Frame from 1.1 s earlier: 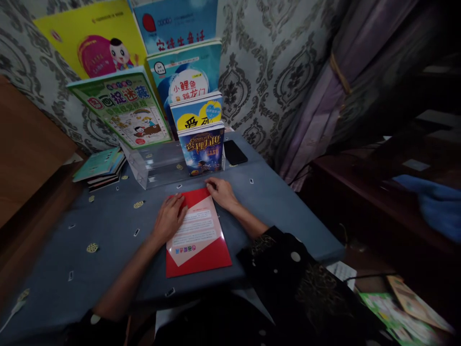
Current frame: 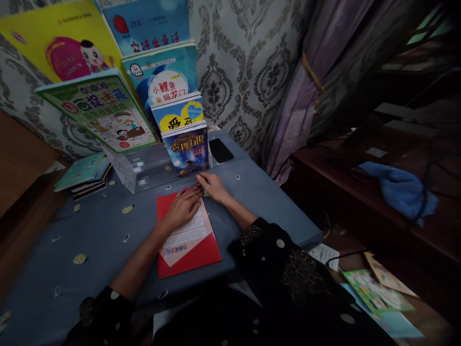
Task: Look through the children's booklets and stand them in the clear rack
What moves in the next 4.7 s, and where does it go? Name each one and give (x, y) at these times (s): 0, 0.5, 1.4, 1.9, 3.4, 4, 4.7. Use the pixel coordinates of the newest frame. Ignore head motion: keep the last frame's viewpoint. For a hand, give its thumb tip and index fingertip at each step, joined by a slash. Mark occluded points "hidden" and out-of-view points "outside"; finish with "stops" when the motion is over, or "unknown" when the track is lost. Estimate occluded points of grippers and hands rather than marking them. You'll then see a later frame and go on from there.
red children's picture puzzle booklet: (186, 231) (186, 230) (186, 229) (186, 229) (182, 214) (178, 213) (182, 210)
left hand: (200, 202)/(205, 195) (192, 203)/(194, 193) (174, 222)/(179, 209) (206, 225)/(210, 211) (204, 241)/(209, 216) (168, 197)/(169, 187) (166, 198)/(169, 188)

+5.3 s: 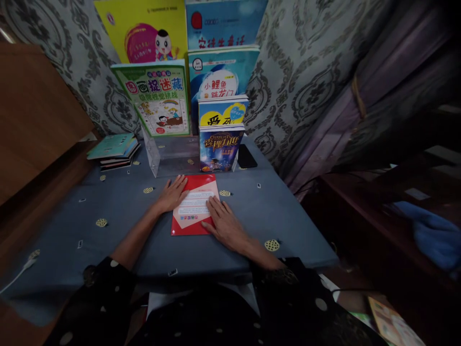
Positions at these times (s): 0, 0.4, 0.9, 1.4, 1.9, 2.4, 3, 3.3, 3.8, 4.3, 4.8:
red children's picture puzzle booklet: (197, 204) (197, 205) (200, 238) (199, 247) (201, 194) (191, 217) stops
left hand: (188, 191)/(189, 179) (192, 206)/(192, 189) (194, 240)/(194, 215) (182, 239)/(192, 227) (167, 202)/(174, 194) (172, 207)/(168, 195) (177, 200)/(173, 189) (183, 200)/(178, 188) (195, 199)/(193, 186) (204, 193)/(208, 184) (197, 190)/(204, 179)
right hand: (202, 222)/(203, 201) (201, 224)/(203, 203) (218, 284)/(208, 242) (220, 264)/(210, 254) (219, 194)/(215, 193) (210, 201)/(206, 194) (209, 202)/(204, 200) (209, 202)/(204, 200) (209, 202)/(204, 200) (208, 202)/(204, 200) (203, 200)/(200, 191)

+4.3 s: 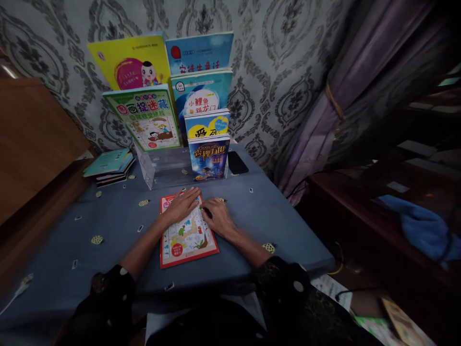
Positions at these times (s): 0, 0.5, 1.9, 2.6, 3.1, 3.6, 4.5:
red children's picture puzzle booklet: (186, 227) (186, 227) (182, 218) stops
left hand: (198, 202)/(202, 192) (192, 200)/(198, 188) (194, 196)/(198, 188) (198, 214)/(205, 206) (202, 240)/(212, 231) (203, 261)/(213, 240) (162, 202)/(167, 194)
right hand: (203, 211)/(199, 208) (197, 209)/(194, 200) (208, 244)/(201, 228) (209, 243)/(205, 215) (209, 242)/(205, 215) (209, 244)/(201, 223) (207, 239)/(200, 225)

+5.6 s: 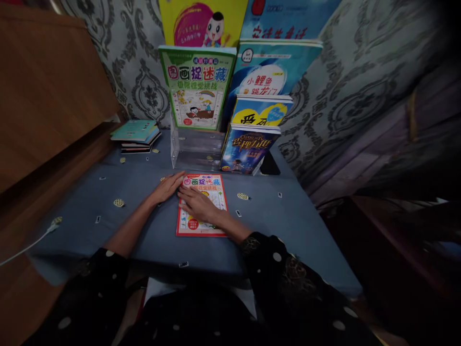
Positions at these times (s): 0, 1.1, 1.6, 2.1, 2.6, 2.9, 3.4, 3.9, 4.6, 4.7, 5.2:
red children's picture puzzle booklet: (202, 204) (203, 204) (202, 204) (193, 206) (178, 210) (179, 208) stops
left hand: (182, 179)/(186, 173) (183, 178)/(186, 173) (183, 178)/(185, 173) (186, 182)/(187, 174) (199, 193)/(194, 179) (210, 209)/(207, 186) (208, 204)/(208, 189) (207, 223)/(208, 207) (207, 215)/(208, 210) stops
right hand: (178, 205)/(175, 194) (173, 263)/(169, 235) (213, 257)/(210, 227) (193, 277)/(194, 243) (161, 290)/(156, 262) (163, 276)/(154, 271) (215, 200)/(210, 200) (215, 200)/(209, 200) (222, 194)/(216, 198) (221, 195)/(216, 199) (219, 198)/(219, 209)

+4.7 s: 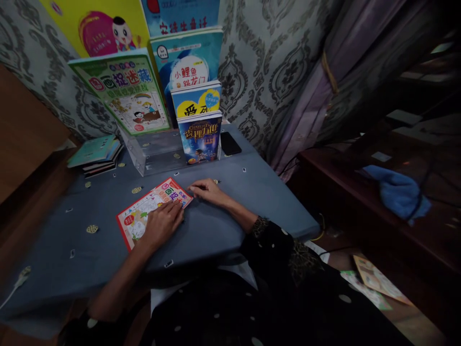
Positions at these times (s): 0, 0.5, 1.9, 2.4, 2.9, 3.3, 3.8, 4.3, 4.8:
red children's picture puzzle booklet: (154, 212) (155, 212) (156, 215) (149, 218) (148, 209) (149, 206) stops
left hand: (182, 210)/(183, 206) (182, 211)/(183, 206) (184, 213)/(185, 205) (177, 214)/(176, 198) (173, 203)/(172, 188) (174, 196)/(170, 185) (172, 219)/(172, 198) (167, 232)/(168, 209) (166, 232)/(167, 214)
right hand: (188, 188)/(187, 194) (188, 192)/(193, 201) (194, 220)/(192, 209) (180, 201)/(180, 191) (174, 190)/(174, 181) (170, 184)/(172, 175) (170, 184)/(171, 175) (173, 196)/(170, 189) (174, 228)/(165, 226)

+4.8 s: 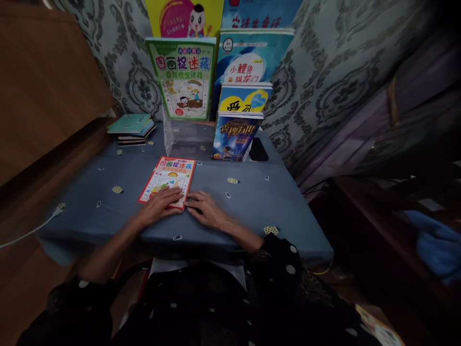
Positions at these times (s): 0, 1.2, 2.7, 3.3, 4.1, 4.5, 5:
red children's picture puzzle booklet: (169, 182) (170, 180) (171, 181) (170, 181) (167, 177) (169, 175) (175, 164)
left hand: (180, 211)/(184, 196) (178, 204)/(185, 201) (169, 201)/(177, 194) (163, 165)/(160, 160) (156, 162)/(157, 160) (155, 160)/(157, 159) (157, 152)/(159, 152)
right hand: (188, 209)/(180, 205) (189, 209)/(180, 201) (188, 216)/(182, 212) (186, 217)/(182, 214) (186, 210)/(183, 204) (185, 207)/(185, 198) (196, 189)/(194, 186)

